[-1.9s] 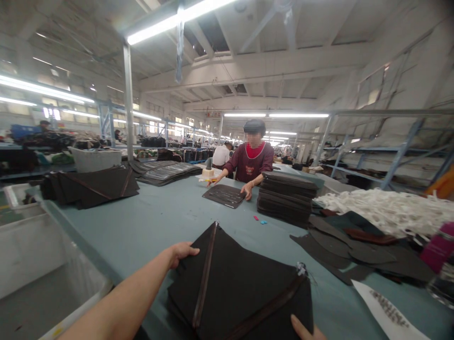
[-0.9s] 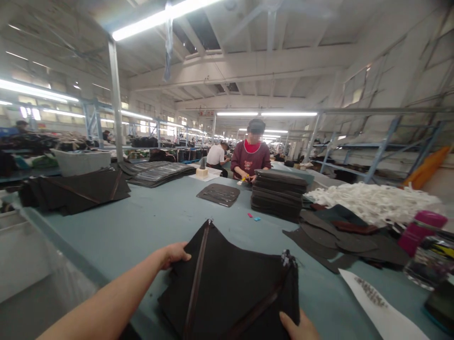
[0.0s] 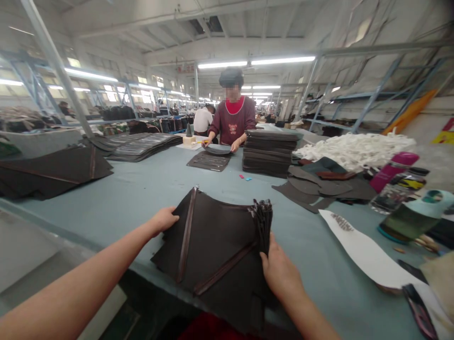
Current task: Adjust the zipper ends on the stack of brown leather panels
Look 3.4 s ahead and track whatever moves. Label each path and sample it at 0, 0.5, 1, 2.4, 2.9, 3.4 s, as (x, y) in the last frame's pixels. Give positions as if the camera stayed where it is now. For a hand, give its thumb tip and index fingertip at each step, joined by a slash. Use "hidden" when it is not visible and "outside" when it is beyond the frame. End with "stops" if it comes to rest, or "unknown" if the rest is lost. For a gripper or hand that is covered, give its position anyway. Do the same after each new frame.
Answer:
stack of brown zippered leather panels: (216, 253) (218, 248) (219, 247) (224, 264) (217, 267) (218, 265)
left hand: (179, 219)/(183, 216) (185, 212)/(180, 215) (184, 211)/(180, 213) (179, 223)/(181, 224) (178, 228)/(179, 228) (182, 219)/(179, 225)
right hand: (266, 252)/(271, 233) (264, 252)/(276, 237) (274, 248)/(280, 231) (274, 265)/(272, 273) (275, 275)/(280, 286) (278, 267)/(274, 267)

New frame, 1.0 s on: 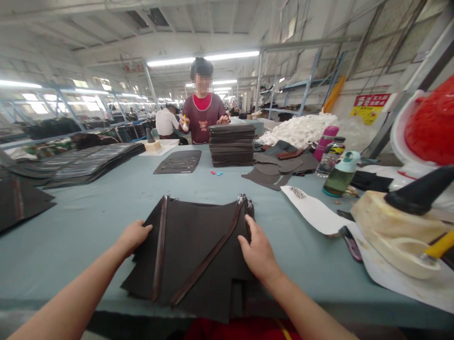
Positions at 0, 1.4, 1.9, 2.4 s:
stack of brown zippered leather panels: (195, 252) (200, 268) (194, 273) (195, 271)
left hand: (151, 227)/(148, 230) (147, 242)/(149, 242) (146, 248)/(147, 248) (150, 237)/(147, 245)
right hand: (244, 235)/(248, 218) (245, 251)/(246, 258) (248, 260)/(252, 268) (249, 252)/(246, 252)

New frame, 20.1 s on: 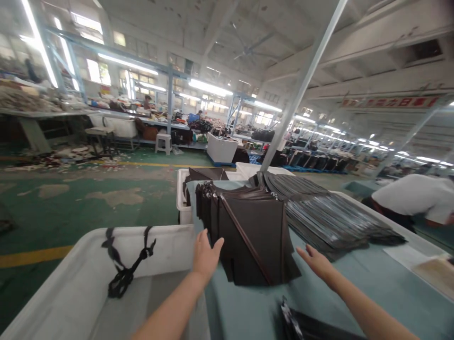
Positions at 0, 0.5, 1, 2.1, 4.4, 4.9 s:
stack of brown zippered leather panels: (255, 236) (261, 238) (267, 240) (263, 252) stops
stack of brown zippered leather panels: (209, 200) (209, 200) (209, 200) (209, 200) hidden (224, 215)

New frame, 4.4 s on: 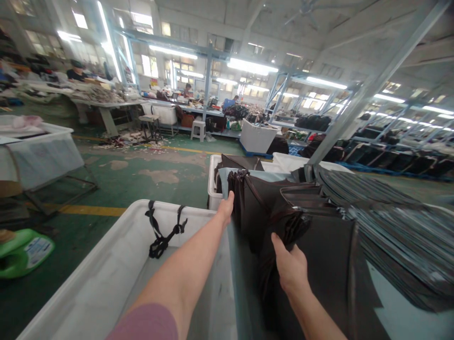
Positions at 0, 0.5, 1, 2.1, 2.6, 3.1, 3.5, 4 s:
stack of brown zippered leather panels: (319, 269) (321, 273) (324, 273) (322, 264) (327, 264) (331, 279) (334, 289) (327, 287)
right hand: (274, 233)/(275, 235) (279, 234)/(277, 234) (280, 235)/(278, 234) (287, 236)/(280, 231) (287, 237)/(280, 232) (300, 242)/(294, 239) (290, 239)/(288, 237) (289, 242)/(288, 240)

